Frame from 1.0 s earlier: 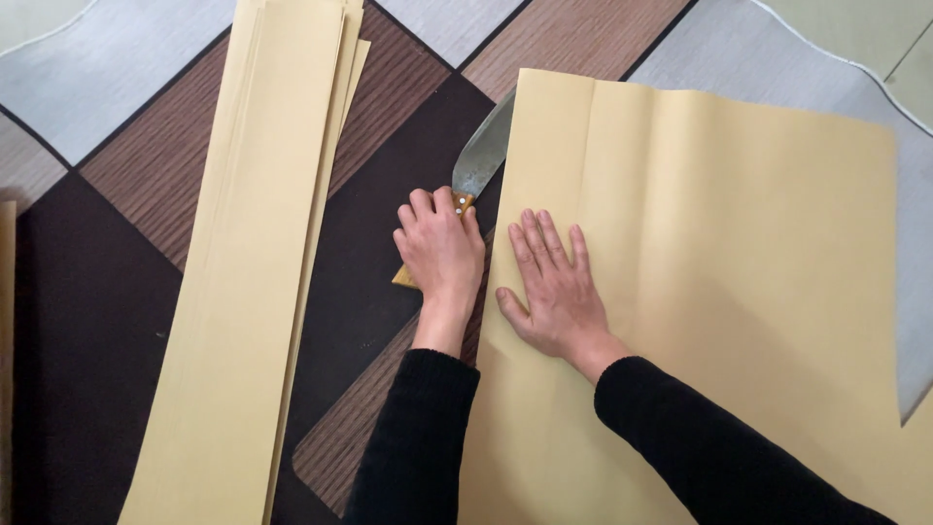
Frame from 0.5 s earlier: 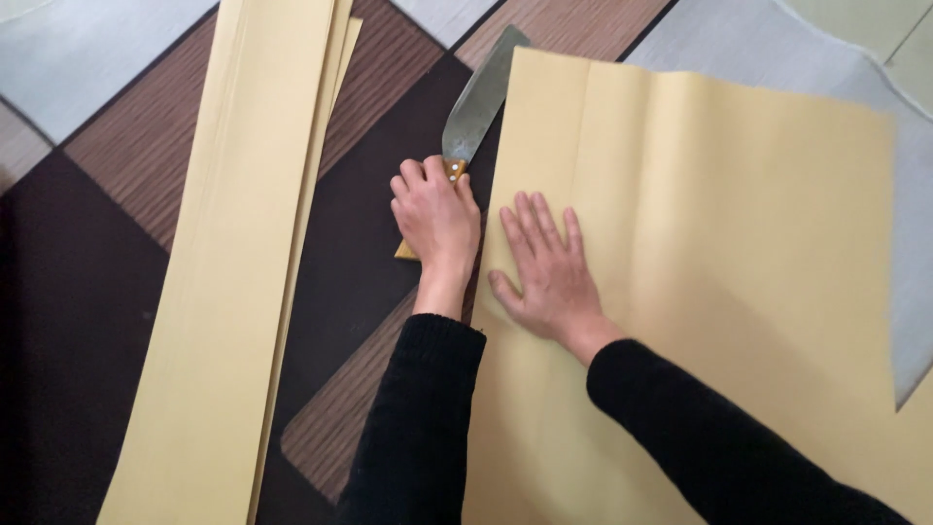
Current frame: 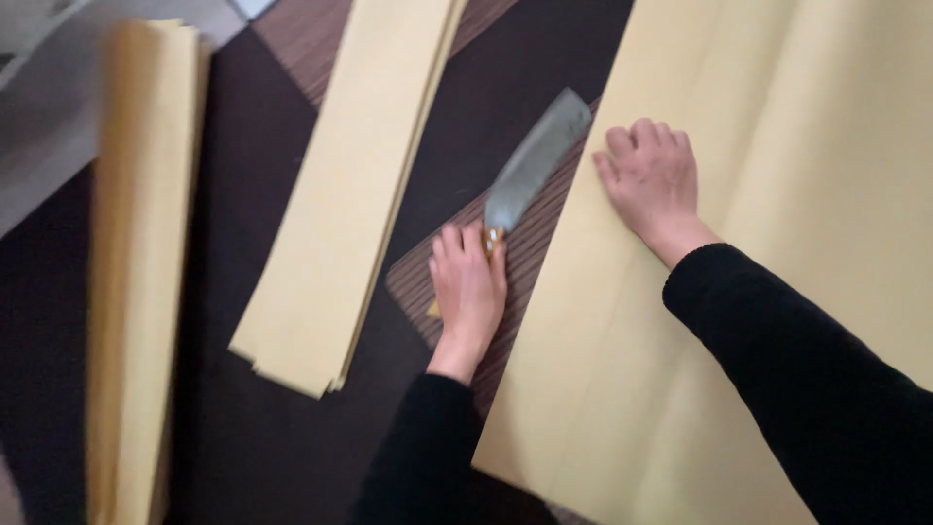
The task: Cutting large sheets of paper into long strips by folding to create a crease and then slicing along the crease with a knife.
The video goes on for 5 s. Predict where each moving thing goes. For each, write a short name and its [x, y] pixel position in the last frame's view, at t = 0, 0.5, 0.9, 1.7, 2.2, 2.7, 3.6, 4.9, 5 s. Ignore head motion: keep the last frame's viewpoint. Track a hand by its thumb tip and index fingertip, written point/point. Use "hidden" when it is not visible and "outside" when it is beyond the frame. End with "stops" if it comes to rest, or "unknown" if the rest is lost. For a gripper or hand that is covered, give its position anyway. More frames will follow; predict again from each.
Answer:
knife with wooden handle: [506, 210] [484, 271] [484, 271] [484, 271] [484, 271] [484, 278] [440, 296] [415, 307] [415, 307]
long yellow paper strip: [601, 219] [601, 219] [594, 234] [534, 271] [331, 274] [341, 186] [305, 368] stops
large yellow paper sheet: [802, 255] [802, 255] [802, 255] [802, 255] [802, 255] [802, 255] [802, 255] [747, 233] [748, 236]
left hand: [502, 250]/[480, 230] [535, 439]/[483, 371] [497, 417]/[491, 409] [379, 441]/[386, 410] [287, 457]/[290, 442] [304, 320]/[301, 312] [418, 360]/[424, 319] [561, 424]/[561, 362] [568, 420]/[569, 368]
right hand: [596, 159]/[615, 147] [602, 292]/[608, 276] [588, 361]/[598, 327] [579, 245]/[590, 197] [403, 236]/[406, 204] [454, 285]/[456, 258] [577, 397]/[591, 331] [571, 339]/[583, 345] [573, 353]/[592, 366]

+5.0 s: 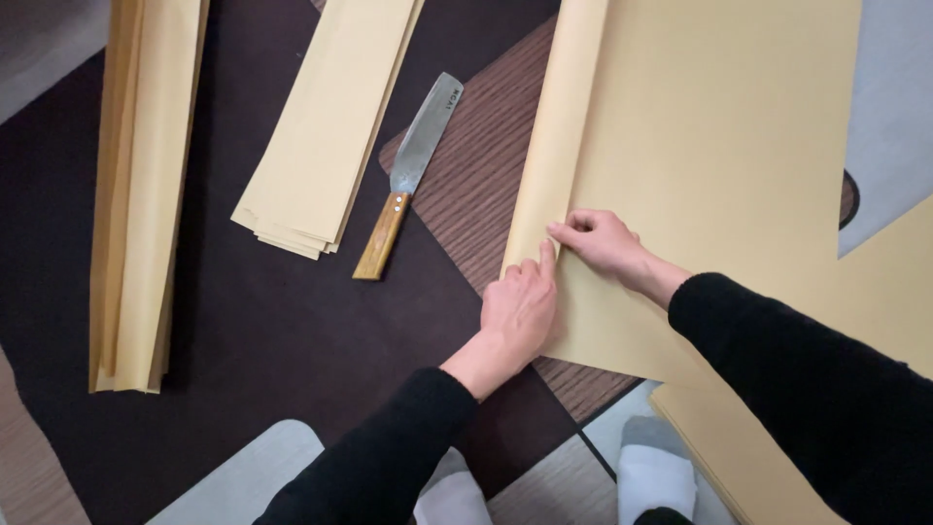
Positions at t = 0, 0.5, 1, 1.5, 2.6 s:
large yellow paper sheet: [697, 149] [701, 162] [702, 171] [704, 176] [705, 179]
left hand: [540, 290]/[542, 244] [510, 311]/[518, 257] [520, 321]/[535, 268] [517, 334]/[534, 286] [516, 336]/[533, 288]
right hand: [546, 228]/[562, 244] [562, 229]/[577, 242] [568, 264]/[587, 262] [574, 264]/[594, 267] [576, 264]/[593, 273]

